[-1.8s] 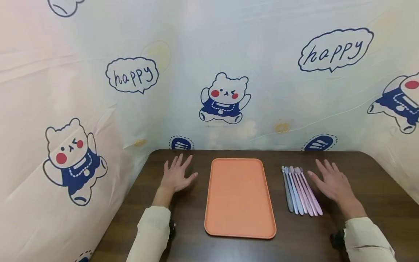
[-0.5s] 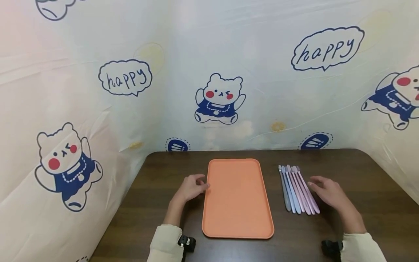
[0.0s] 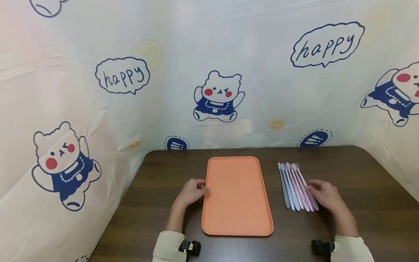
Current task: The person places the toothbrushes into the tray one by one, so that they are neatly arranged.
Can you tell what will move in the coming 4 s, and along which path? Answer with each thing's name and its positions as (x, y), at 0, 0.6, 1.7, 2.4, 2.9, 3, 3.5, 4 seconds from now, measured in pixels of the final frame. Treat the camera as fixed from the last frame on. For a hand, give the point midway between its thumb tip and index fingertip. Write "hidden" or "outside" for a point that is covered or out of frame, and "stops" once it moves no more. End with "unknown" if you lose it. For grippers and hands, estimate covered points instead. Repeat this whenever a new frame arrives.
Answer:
light pink toothbrush with gray bristles: (307, 187) (306, 187) (307, 187) (309, 186) (310, 186) (310, 185) (307, 183) (298, 180)
right hand: (304, 185) (304, 189) (304, 192) (306, 190) (306, 192) (306, 191) (302, 188) (294, 187)

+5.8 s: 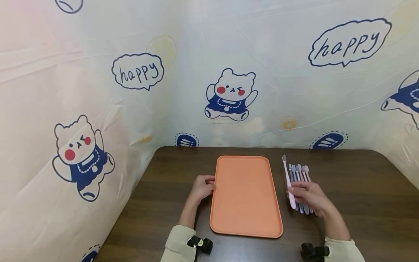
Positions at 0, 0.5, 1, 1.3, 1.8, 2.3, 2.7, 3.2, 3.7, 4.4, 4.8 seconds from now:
light pink toothbrush with gray bristles: (289, 183) (283, 183) (274, 182) (268, 181) (261, 183) (252, 183) (245, 184) (237, 186) (237, 187) (232, 187) (232, 188)
right hand: (283, 189) (277, 188) (268, 187) (262, 188) (256, 187) (245, 188) (238, 189) (231, 191) (230, 190) (225, 192) (225, 192)

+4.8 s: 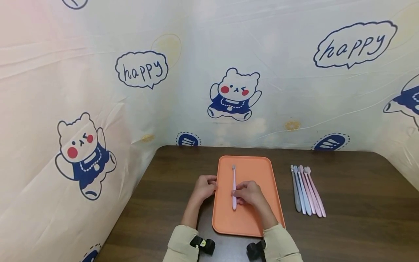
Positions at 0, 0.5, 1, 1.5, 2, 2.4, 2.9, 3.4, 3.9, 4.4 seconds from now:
right hand: (227, 192) (227, 193) (230, 194) (237, 190) (247, 189) (253, 188) (260, 188) (273, 186) (284, 185) (302, 184)

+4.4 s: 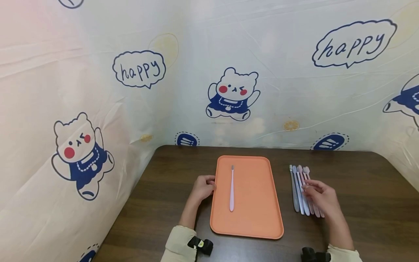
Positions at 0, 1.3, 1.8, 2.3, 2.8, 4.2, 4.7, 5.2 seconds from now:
pink toothbrush with wide head: (315, 191) (315, 191) (315, 191) (316, 192) (317, 194) (315, 189) (306, 187) (299, 186)
right hand: (300, 185) (314, 192) (312, 192) (312, 194) (311, 195) (309, 190) (301, 188) (294, 188)

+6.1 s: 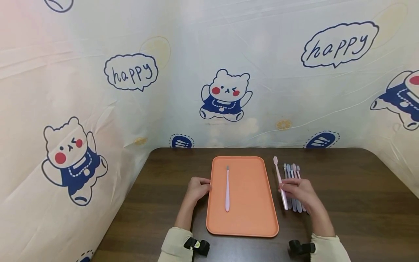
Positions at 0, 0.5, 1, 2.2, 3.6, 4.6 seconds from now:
pink toothbrush with wide head: (281, 183) (271, 184) (263, 183) (250, 185) (237, 188) (235, 189)
right hand: (275, 185) (266, 185) (257, 185) (245, 187) (232, 191) (230, 192)

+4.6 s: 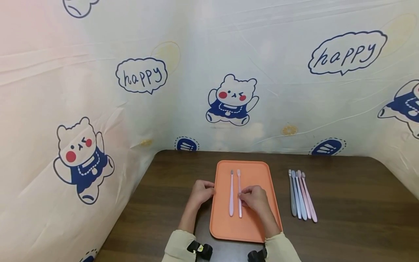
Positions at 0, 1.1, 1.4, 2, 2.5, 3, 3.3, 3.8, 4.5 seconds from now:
right hand: (234, 196) (237, 196) (240, 196) (246, 195) (252, 196) (254, 196) (255, 197) (263, 194) (278, 192)

